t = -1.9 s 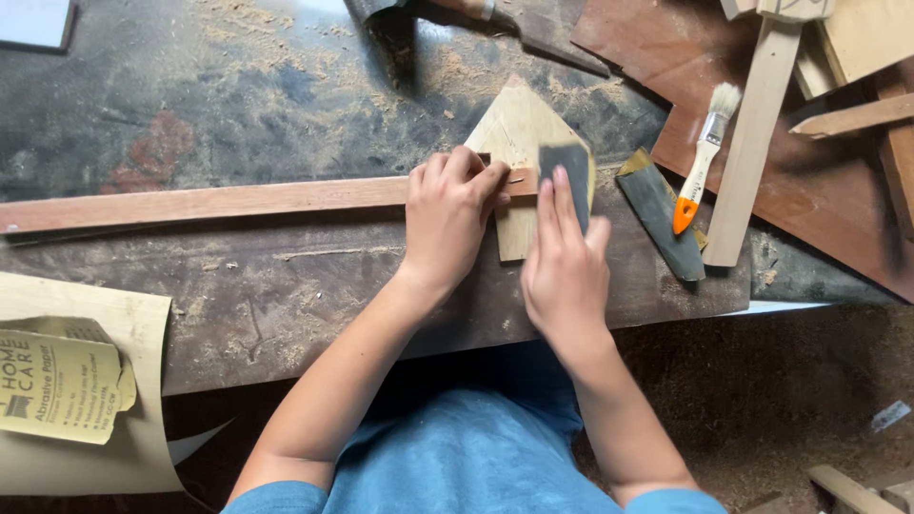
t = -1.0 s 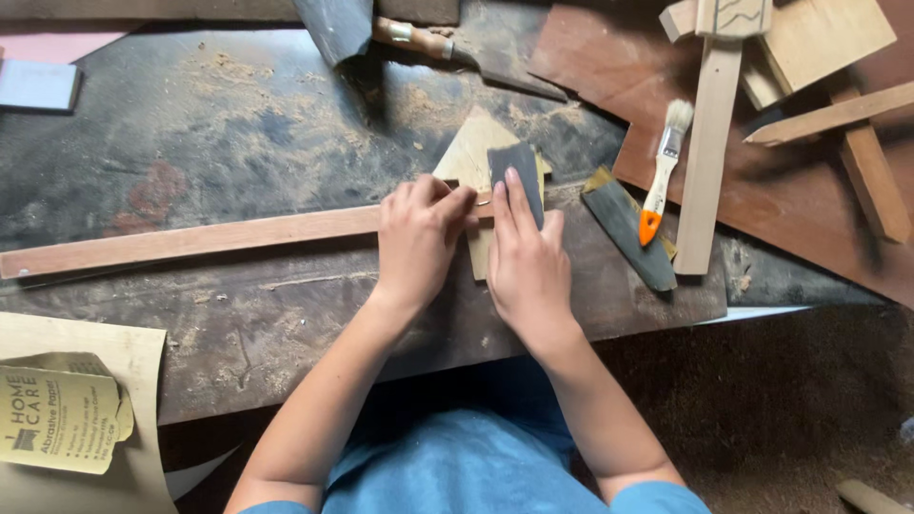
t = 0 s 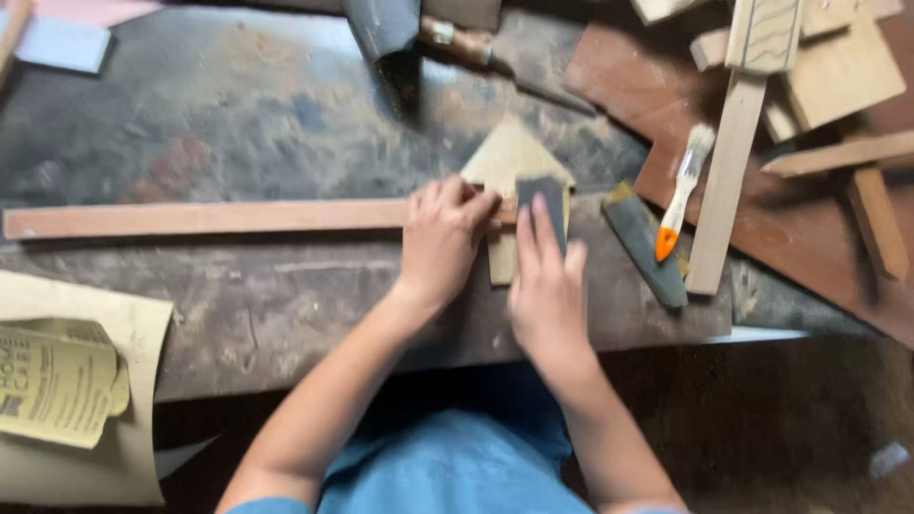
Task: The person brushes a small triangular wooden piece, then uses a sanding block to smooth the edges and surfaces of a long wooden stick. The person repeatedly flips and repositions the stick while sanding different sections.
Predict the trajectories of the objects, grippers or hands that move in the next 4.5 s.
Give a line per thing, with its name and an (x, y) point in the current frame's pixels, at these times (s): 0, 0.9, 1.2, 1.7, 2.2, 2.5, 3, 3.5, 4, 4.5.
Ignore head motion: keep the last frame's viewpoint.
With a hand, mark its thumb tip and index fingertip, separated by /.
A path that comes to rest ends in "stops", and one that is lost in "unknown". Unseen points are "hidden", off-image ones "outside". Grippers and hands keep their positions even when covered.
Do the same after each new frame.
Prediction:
dark gray folded sandpaper block: (543, 217) (553, 181) (540, 169) (561, 205) (560, 189) (558, 205) (560, 203) (581, 223) (575, 225) (532, 191)
right hand: (530, 262)/(526, 209) (551, 236)/(525, 192) (549, 238)/(527, 198) (547, 235)/(535, 196) (539, 241)/(543, 201) (533, 234)/(542, 193) (536, 254)/(543, 213) (553, 257)/(563, 217) (550, 272)/(558, 230) (522, 248)/(516, 205)

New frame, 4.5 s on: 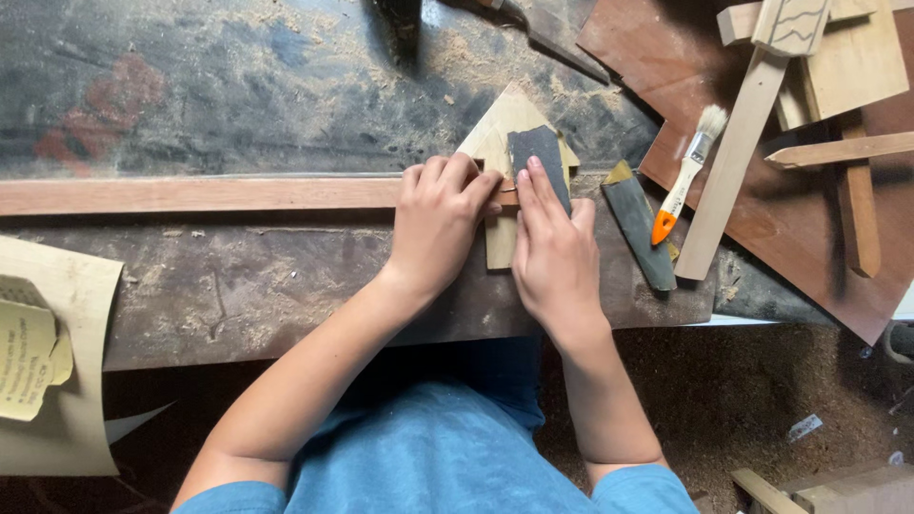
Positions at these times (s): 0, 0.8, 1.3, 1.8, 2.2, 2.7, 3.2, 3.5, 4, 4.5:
long wooden stick with arrow-shaped head: (311, 193) (302, 205) (299, 157) (310, 141) (318, 191) (314, 153) (283, 106) (243, 106) (217, 120) (221, 122)
dark gray folded sandpaper block: (540, 170) (541, 184) (543, 202) (555, 197) (574, 196) (556, 172) (456, 234) (417, 246) (354, 228) (325, 187)
left hand: (496, 207)/(495, 179) (490, 216)/(490, 170) (443, 203)/(461, 179) (442, 197)/(450, 174) (467, 199)/(467, 164) (441, 195)/(455, 170) (362, 192)/(386, 181) (322, 199)/(348, 189) (274, 222)/(257, 158) (337, 260)/(263, 187)
right hand: (525, 230)/(522, 183) (520, 231)/(523, 185) (530, 252)/(525, 211) (538, 251)/(542, 210) (549, 238)/(554, 201) (543, 236)/(549, 193) (451, 291)/(445, 249) (422, 304)/(404, 261) (373, 286)/(345, 242) (353, 248)/(314, 197)

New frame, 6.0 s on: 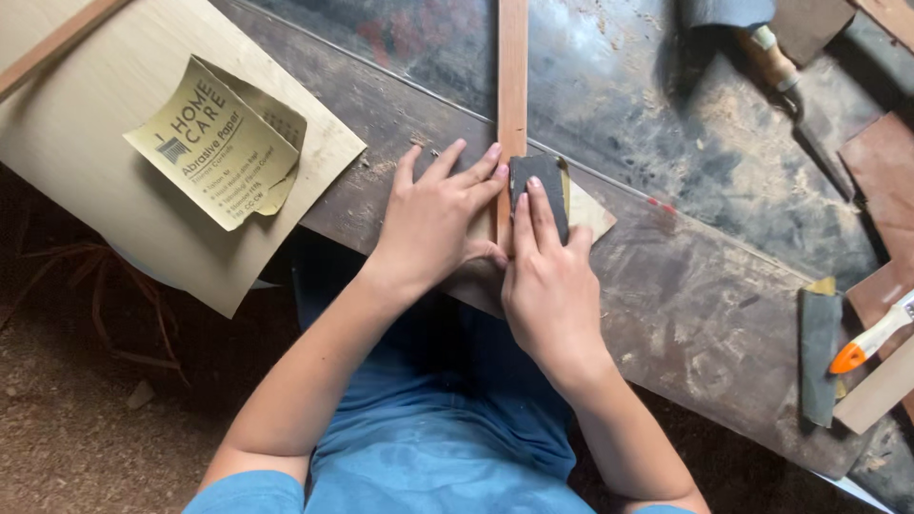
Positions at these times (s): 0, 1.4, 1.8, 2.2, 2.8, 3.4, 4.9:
dark gray folded sandpaper block: (538, 198) (545, 188) (549, 210) (550, 217) (544, 195) (542, 179) (538, 203)
left hand: (503, 263)/(503, 167) (508, 264)/(507, 167) (511, 260)/(505, 162) (511, 263)/(505, 162) (504, 262)/(505, 169) (506, 268)/(507, 175) (522, 263)/(510, 169)
right hand: (515, 271)/(527, 215) (519, 264)/(533, 203) (526, 266)/(531, 200) (529, 266)/(532, 204) (520, 262)/(530, 195) (513, 257)/(529, 189) (552, 277)/(538, 234)

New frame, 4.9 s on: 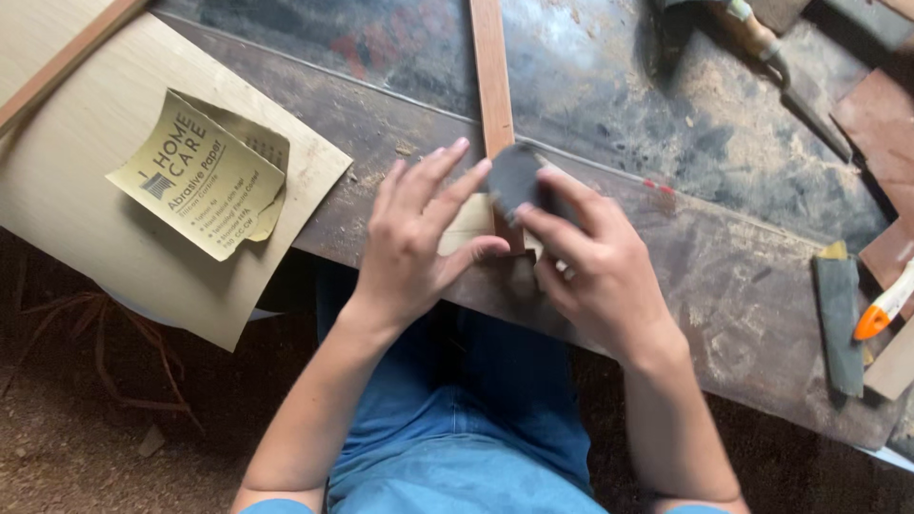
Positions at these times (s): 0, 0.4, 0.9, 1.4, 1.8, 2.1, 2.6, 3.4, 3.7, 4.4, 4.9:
long wooden stick with arrow-shaped head: (491, 79) (491, 79) (493, 97) (491, 101) (489, 99) (487, 98) (486, 101) (487, 97) (489, 89) (489, 86) (489, 95)
dark gray folded sandpaper block: (520, 188) (471, 239) (470, 230) (485, 235) (485, 236) (486, 233) (487, 229) (489, 213) (488, 222) (478, 220) (493, 199)
left hand: (511, 249)/(487, 156) (486, 229)/(476, 210) (475, 201)/(453, 184) (489, 199)/(455, 187) (491, 197)/(458, 186) (493, 190)/(460, 174) (489, 196)/(457, 183) (486, 178)/(458, 169) (484, 184)/(452, 169) (484, 184)/(461, 172) (501, 176)/(484, 159)
right hand: (543, 261)/(524, 218) (511, 252)/(500, 240) (526, 226)/(537, 191) (520, 224)/(515, 174) (518, 224)/(516, 173) (519, 225)/(514, 175) stops

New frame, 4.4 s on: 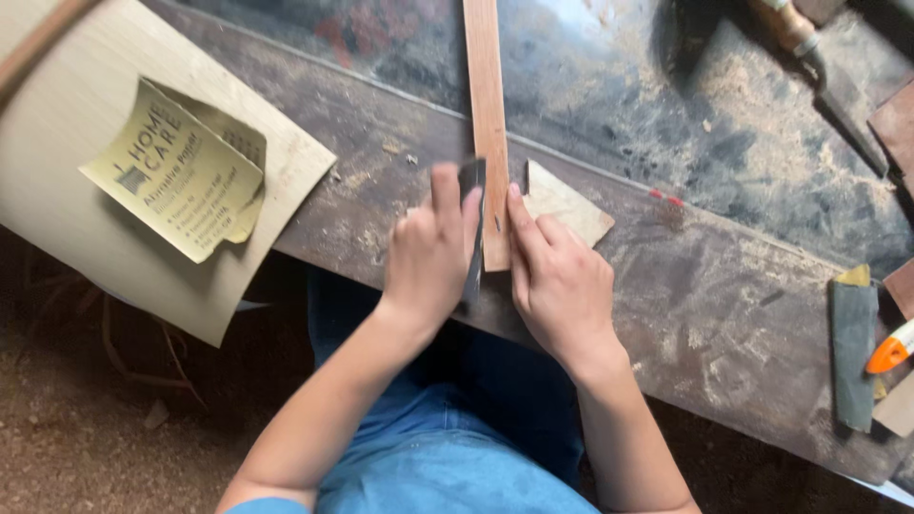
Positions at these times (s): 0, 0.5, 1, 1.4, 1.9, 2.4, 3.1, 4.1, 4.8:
dark gray folded sandpaper block: (473, 228) (489, 207) (510, 162) (513, 171) (518, 182) (503, 168) (502, 200) (508, 153) (493, 133)
left hand: (480, 189)/(455, 176) (498, 181)/(479, 163) (512, 158)/(509, 123) (503, 162)/(514, 134) (497, 187)/(514, 158) (498, 168)/(505, 147) (515, 186)/(518, 163) (516, 144)/(499, 126) (506, 128)/(485, 113)
right hand: (514, 242)/(509, 182) (514, 241)/(507, 186) (516, 237)/(547, 186) (519, 237)/(545, 185) (517, 237)/(541, 182) (517, 239)/(539, 182) (517, 233)/(542, 179) (514, 238)/(576, 171) (496, 240)/(537, 206)

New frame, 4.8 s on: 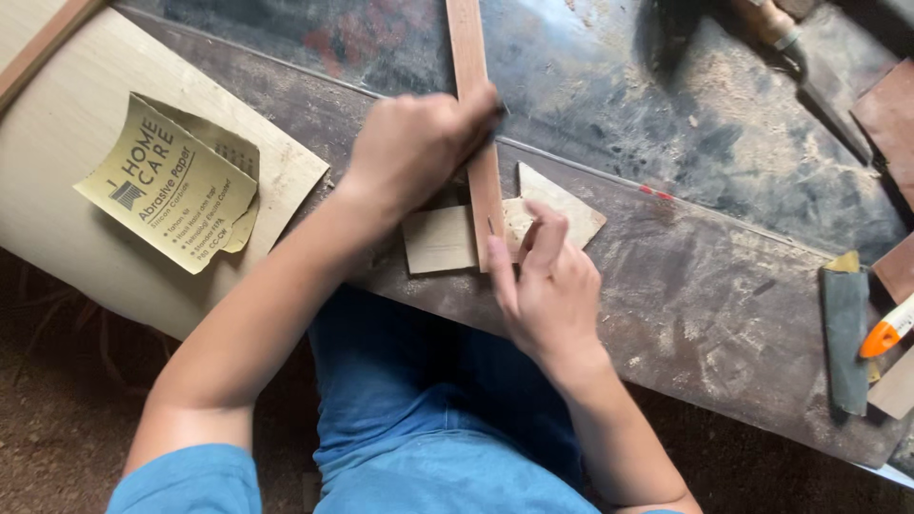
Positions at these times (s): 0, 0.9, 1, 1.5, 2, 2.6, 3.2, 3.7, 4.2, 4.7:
long wooden stick with arrow-shaped head: (471, 74) (532, 122) (532, 124) (509, 130) (537, 112) (536, 108) (649, 136) (599, 131) (589, 126) (603, 127)
dark gray folded sandpaper block: (486, 128) (577, 269) (597, 267) (586, 286) (591, 248) (608, 265) (543, 267) (492, 218) (531, 157) (537, 166)
left hand: (498, 123)/(476, 109) (578, 265)/(565, 237) (587, 285)/(567, 240) (555, 266)/(525, 214) (505, 261)/(468, 206) (486, 235)/(461, 192) (487, 246)/(475, 199) (460, 234)/(441, 212) (463, 239)/(440, 216) (459, 246)/(437, 219)
right hand: (492, 237)/(532, 202) (576, 277)/(583, 250) (597, 264)/(593, 245) (590, 279)/(587, 274) (585, 241)/(594, 224) (603, 262)/(623, 225) (526, 313)/(550, 234) (492, 264)/(479, 218) (536, 209)/(511, 147) (531, 232)/(519, 172)

